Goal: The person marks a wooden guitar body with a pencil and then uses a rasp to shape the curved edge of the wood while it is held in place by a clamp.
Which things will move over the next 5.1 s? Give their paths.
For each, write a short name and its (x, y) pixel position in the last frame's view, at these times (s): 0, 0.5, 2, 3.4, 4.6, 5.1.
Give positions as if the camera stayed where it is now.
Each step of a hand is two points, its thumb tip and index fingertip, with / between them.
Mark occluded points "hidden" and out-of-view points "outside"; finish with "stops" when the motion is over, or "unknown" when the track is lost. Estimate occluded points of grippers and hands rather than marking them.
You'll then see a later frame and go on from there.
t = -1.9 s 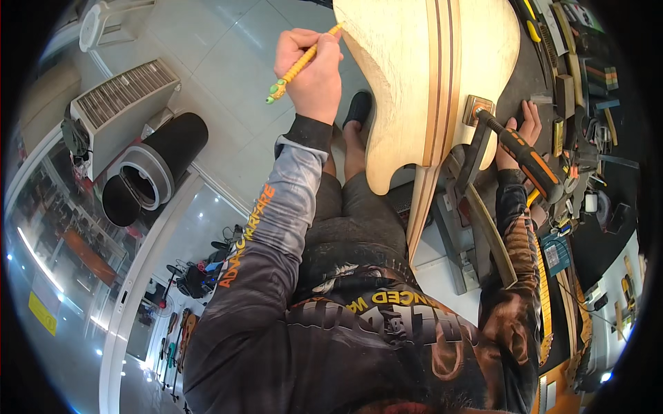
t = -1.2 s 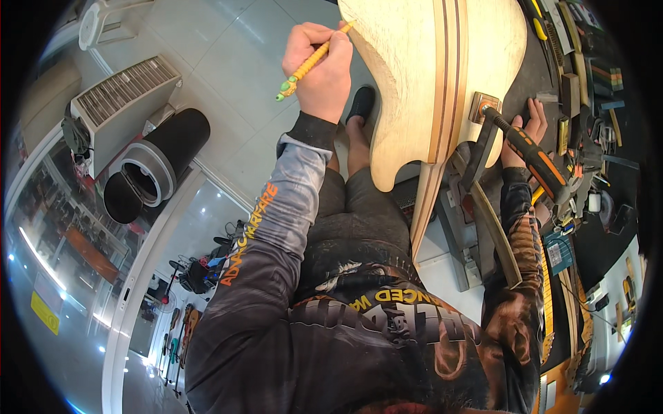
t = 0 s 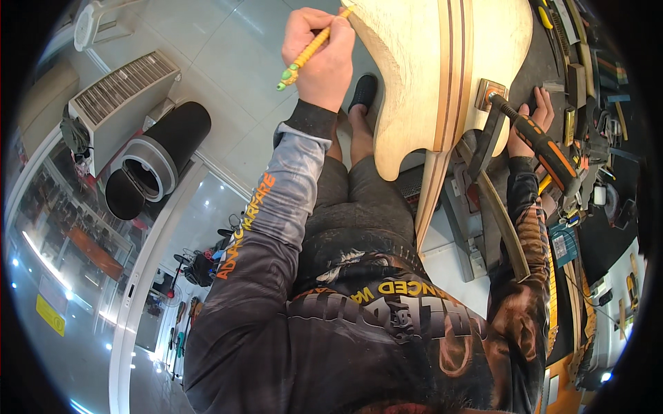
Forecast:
yellow pencil with green topper: (314, 47) (319, 50) (349, 75) (355, 83) (361, 106) (359, 115)
left hand: (338, 22)/(328, 24) (348, 26)/(337, 29) (375, 52)/(369, 56) (381, 63)/(378, 67) (390, 90)/(382, 91) (388, 100)/(380, 103)

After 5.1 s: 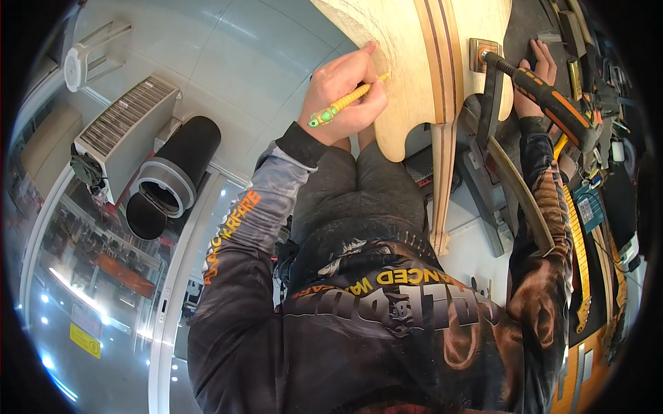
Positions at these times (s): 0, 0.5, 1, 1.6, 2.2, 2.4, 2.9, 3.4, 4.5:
yellow pencil with green topper: (348, 100) (349, 115) (342, 130) (327, 76) (307, 54) (334, 67) (271, 52) (288, 82) (321, 65)
left hand: (375, 79)/(367, 84) (374, 97)/(366, 101) (363, 116)/(353, 120) (361, 57)/(352, 56) (330, 18)/(321, 20) (355, 30)/(349, 35) (299, 19)/(286, 11) (310, 62)/(302, 57) (343, 46)/(334, 45)
right hand: (524, 58)/(531, 39) (523, 57)/(531, 38) (523, 58)/(531, 39) (524, 58)/(530, 38) (521, 57)/(532, 39) (521, 57)/(531, 40) (530, 75)/(541, 60) (524, 122)/(543, 124) (527, 123)/(543, 127)

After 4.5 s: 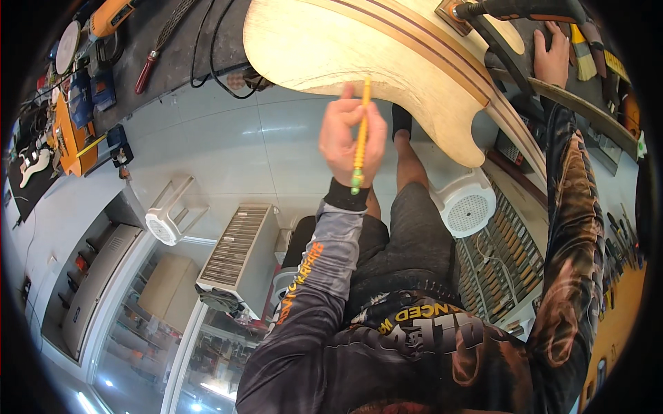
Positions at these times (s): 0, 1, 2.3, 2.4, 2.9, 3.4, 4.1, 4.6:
yellow pencil with green topper: (362, 135) (378, 137) (381, 142) (357, 130) (376, 140) (375, 142) (380, 151) (396, 176)
left hand: (364, 106)/(357, 112) (390, 113)/(383, 116) (392, 116)/(384, 117) (386, 112)/(376, 111) (396, 121)/(387, 120) (397, 122)/(389, 121) (407, 136)/(400, 136) (419, 161)/(414, 160)

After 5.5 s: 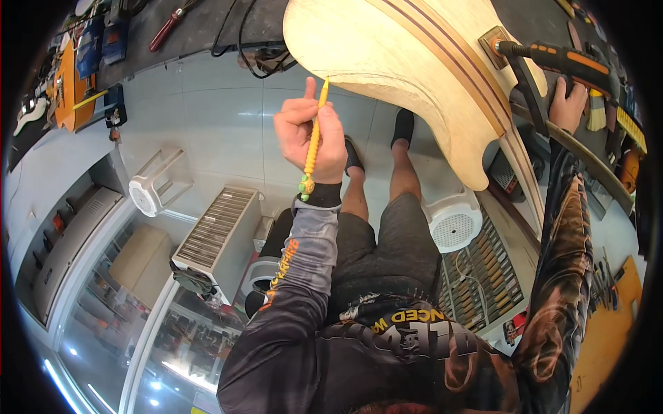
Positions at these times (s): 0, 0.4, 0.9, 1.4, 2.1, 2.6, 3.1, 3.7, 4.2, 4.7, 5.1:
yellow pencil with green topper: (315, 139) (313, 137) (318, 137) (321, 136) (327, 137) (319, 135) (335, 136) (336, 135) (421, 197) (256, 93) (233, 15)
left hand: (321, 105)/(312, 109) (320, 106)/(313, 110) (329, 106)/(322, 110) (329, 106)/(318, 108) (322, 106)/(316, 111) (326, 104)/(318, 108) (339, 106)/(332, 109) (346, 105)/(339, 109) (439, 187)/(438, 183) (253, 114)/(249, 112) (208, 32)/(214, 25)

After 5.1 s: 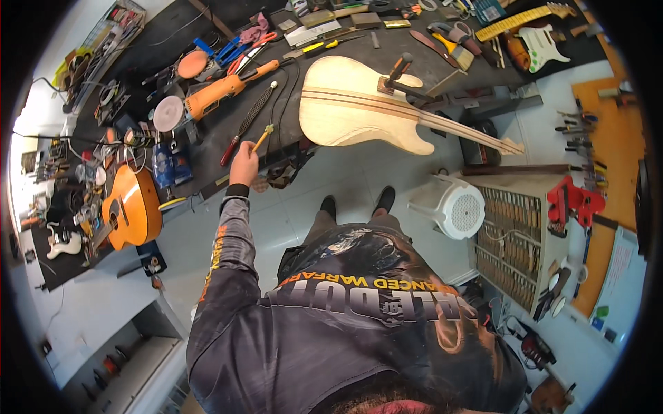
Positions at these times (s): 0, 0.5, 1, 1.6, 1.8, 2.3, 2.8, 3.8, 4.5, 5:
yellow pencil with green topper: (261, 140) (265, 93) (253, 63) (253, 63) (253, 63) hidden hidden hidden hidden hidden
metal rasp with red handle: (249, 120) (249, 120) (249, 120) (249, 120) (255, 111) (246, 106) (259, 136) (397, 158) (388, 144) (391, 147)
white plastic stool with perforated seat: (459, 210) (459, 210) (459, 210) (459, 210) (415, 195) (416, 219) hidden hidden hidden hidden
left hand: (251, 152)/(251, 148) (251, 104)/(252, 100) (294, 150)/(299, 148) (238, 140)/(230, 130) (246, 141)/(239, 133) (232, 161)/(229, 159) (268, 178)/(285, 171) (387, 190)/(377, 171) (384, 181)/(374, 162) (388, 184)/(380, 165)
right hand: (421, 286)/(423, 278) (401, 291)/(402, 286) (393, 289)/(396, 286) (403, 260)/(405, 255) (400, 239)/(402, 226) (411, 210)/(410, 194) (415, 200)/(413, 188) (390, 112)/(389, 106) (377, 106)/(381, 100) (381, 109)/(385, 104)

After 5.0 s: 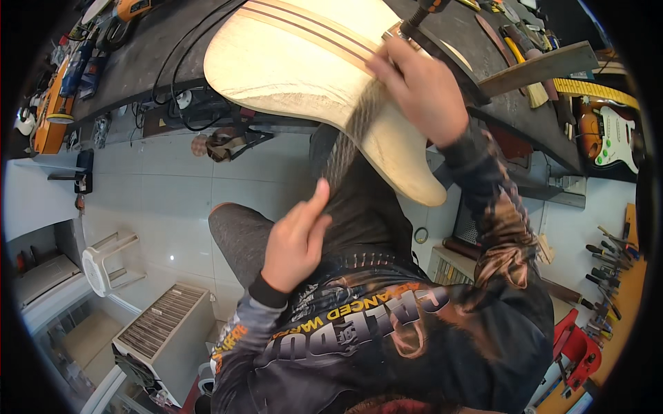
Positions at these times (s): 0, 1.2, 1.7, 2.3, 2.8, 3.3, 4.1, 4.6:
metal rasp with red handle: (349, 143) (358, 176) (324, 127) (321, 141) (311, 104) (297, 105) (287, 102) (284, 107)
left hand: (325, 223)/(324, 182) (328, 244)/(331, 208) (317, 209)/(314, 170) (312, 218)/(306, 177) (303, 196)/(296, 154) (301, 197)/(292, 153) (294, 188)/(284, 144) (295, 192)/(286, 148)
right hand: (373, 69)/(388, 69) (376, 93)/(395, 92) (346, 47)/(363, 43) (345, 55)/(362, 48) (331, 30)/(347, 24) (320, 28)/(330, 20) (308, 24)/(320, 18) (312, 26)/(321, 19)

